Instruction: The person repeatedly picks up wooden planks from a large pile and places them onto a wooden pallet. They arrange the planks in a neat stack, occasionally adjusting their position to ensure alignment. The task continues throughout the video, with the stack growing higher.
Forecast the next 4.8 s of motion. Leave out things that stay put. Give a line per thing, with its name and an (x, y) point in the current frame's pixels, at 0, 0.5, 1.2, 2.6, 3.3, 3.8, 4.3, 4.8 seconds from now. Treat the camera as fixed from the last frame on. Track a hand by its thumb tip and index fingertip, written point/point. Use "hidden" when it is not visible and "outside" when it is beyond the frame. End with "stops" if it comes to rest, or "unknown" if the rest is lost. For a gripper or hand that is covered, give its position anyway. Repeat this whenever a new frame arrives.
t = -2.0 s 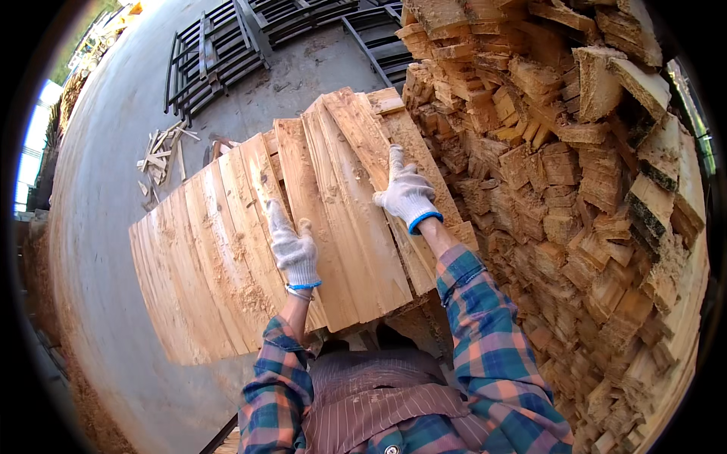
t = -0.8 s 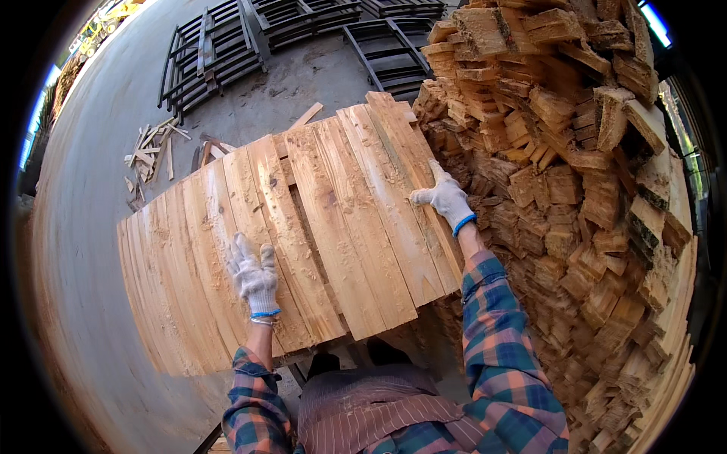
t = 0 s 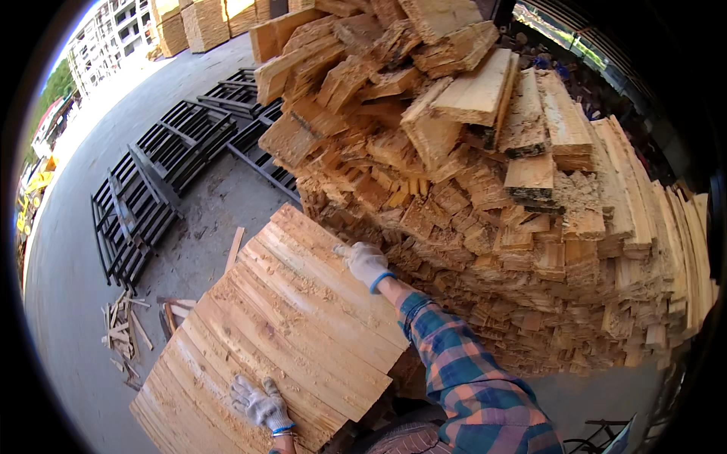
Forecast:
pale wooden plank: (343, 268) (375, 260) stops
bundle of sawdust-covered planks: hidden (585, 120) (582, 134) (589, 138) (609, 148) (589, 195) (563, 284) (551, 231)
left hand: (268, 381)/(238, 380) (320, 265)/(284, 225) (505, 200)/(550, 133) (590, 135)/(569, 97) (605, 94)/(580, 100) (594, 176)/(579, 152) (587, 313)/(555, 231) (541, 303)/(506, 217)
right hand: (348, 259)/(339, 250) (494, 281)/(515, 226) (569, 207)/(587, 167) (594, 191)/(569, 178) (642, 181)/(608, 165) (603, 230)/(560, 228) (597, 258)/(560, 245) (535, 261)/(506, 248)

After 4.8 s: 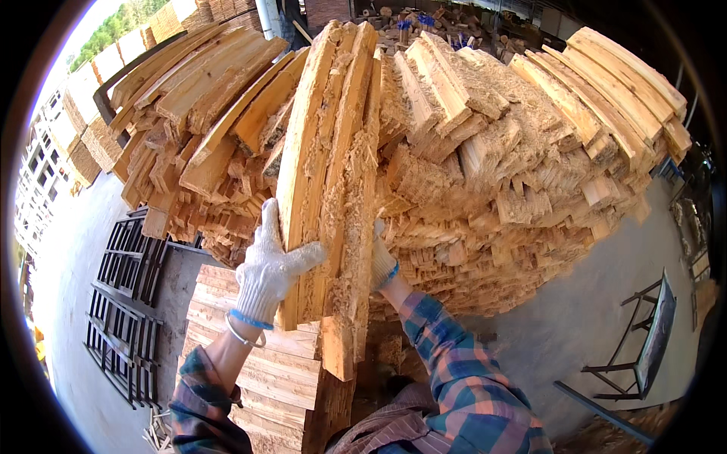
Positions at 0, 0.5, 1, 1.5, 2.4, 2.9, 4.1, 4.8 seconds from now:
bundle of sawdust-covered planks: (332, 187) (287, 227) (174, 320) (180, 327) outside outside outside outside
rough-edged wooden plank: hidden hidden hidden hidden (216, 444) (188, 439) (186, 429) (186, 429)
left hand: (318, 250)/(266, 206) (291, 320)/(252, 270) (203, 385)/(188, 376) (212, 384)/(202, 375) outside outside outside outside
right hand: (366, 216)/(340, 222) (324, 282)/(315, 267) (220, 352)/(206, 341) (220, 346)/(221, 345) outside/(190, 447) (193, 451)/(172, 452) outside outside

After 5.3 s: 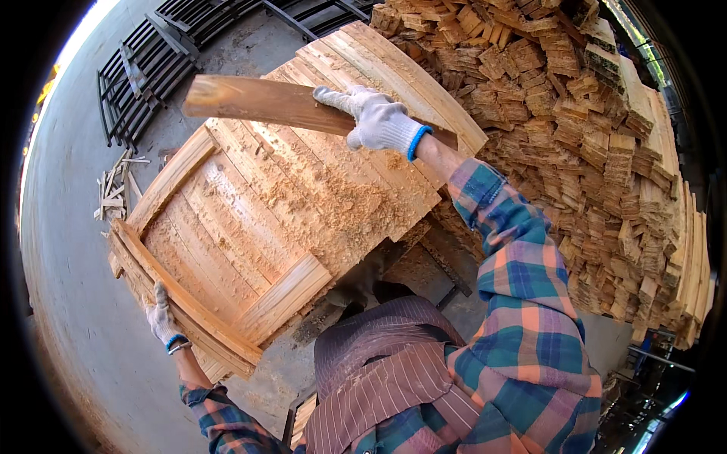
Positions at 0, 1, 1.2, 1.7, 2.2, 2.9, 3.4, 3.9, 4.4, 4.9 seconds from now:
bundle of sawdust-covered planks: (179, 304) (185, 280) (184, 280) (174, 283) (174, 283) (174, 283) (199, 283) (192, 274) (188, 291) (188, 291)
reddish-brown plank: (318, 110) (446, 256) (461, 247) (405, 224) (330, 112) (287, 76) (287, 67) stops
golden wooden plank: hidden hidden hidden hidden hidden hidden hidden (239, 218) (377, 169) (395, 185)
left hand: (157, 281)/(150, 287) (163, 270)/(152, 270) (160, 263)/(135, 260) (198, 208)/(165, 187) (205, 170)/(172, 151) (202, 170)/(171, 149) (160, 254)/(126, 256) (216, 283)/(173, 293) (213, 340)/(181, 322) (244, 361)/(204, 337)
right hand: (352, 135)/(322, 98) (483, 275)/(463, 247) (460, 298)/(481, 254) (405, 229)/(422, 208) (384, 132)/(348, 96) (287, 67)/(274, 66) (236, 170)/(225, 142) (274, 205)/(250, 180) (403, 181)/(363, 153) (388, 224)/(347, 185)

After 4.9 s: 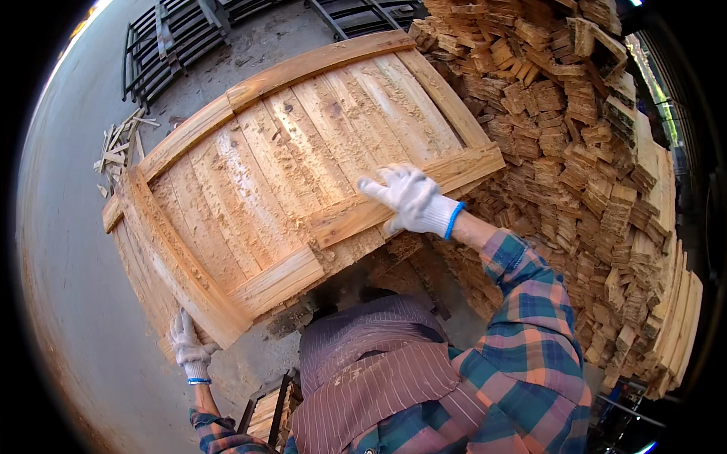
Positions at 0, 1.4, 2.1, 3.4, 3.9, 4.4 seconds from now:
golden wooden plank: (407, 195) (407, 198) (405, 199) (407, 194) (419, 172) (419, 172)
flat wooden plank: hidden hidden hidden hidden (189, 248) (166, 260)
left hand: (217, 341)/(183, 308) (203, 324)/(182, 301) (207, 324)/(182, 298) (189, 302)/(166, 283) (169, 274)/(140, 272) (145, 279)/(145, 275)
right hand: (390, 232)/(358, 187) (431, 204)/(407, 168) (431, 196)/(399, 176) (429, 198)/(402, 172) (194, 253)/(196, 218) (169, 268)/(173, 245)

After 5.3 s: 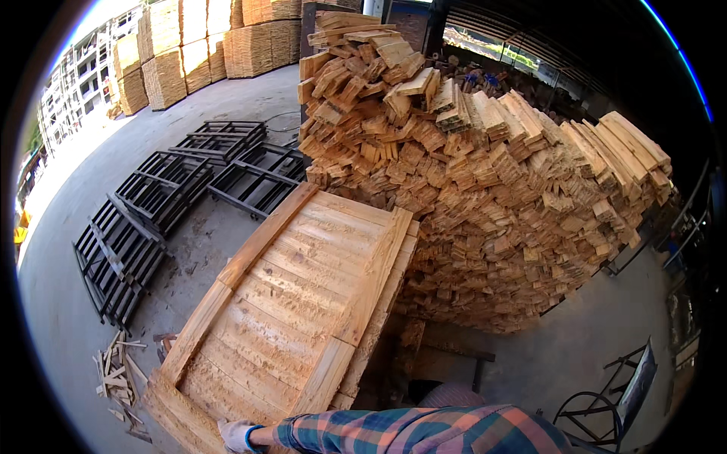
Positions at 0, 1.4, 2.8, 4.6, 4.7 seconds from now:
bundle of yellowish planks: hidden (462, 107) (475, 101) (459, 150) (455, 152)
left hand: (201, 446)/(202, 448) (398, 109)/(387, 113) (462, 88)/(448, 95) (457, 146)/(425, 143) (451, 146)/(417, 145)
right hand: (234, 448)/(229, 436) (471, 139)/(458, 134) (491, 132)/(470, 126) (485, 157)/(461, 159) (483, 158)/(460, 161)

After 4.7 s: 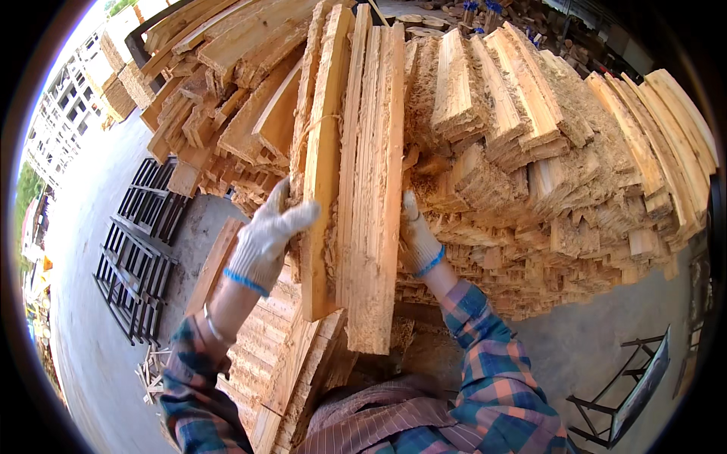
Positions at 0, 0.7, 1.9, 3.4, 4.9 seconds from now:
bundle of yellowish planks: (350, 182) (306, 196) (227, 348) (239, 344) (228, 352)
left hand: (311, 202)/(287, 182) (300, 227)/(269, 188) (227, 361)/(226, 366) (221, 436)/(219, 437) outside
right hand: (406, 182)/(377, 178) (364, 201)/(347, 189) (222, 317)/(224, 330) (241, 342)/(233, 304) (211, 403)/(201, 376)

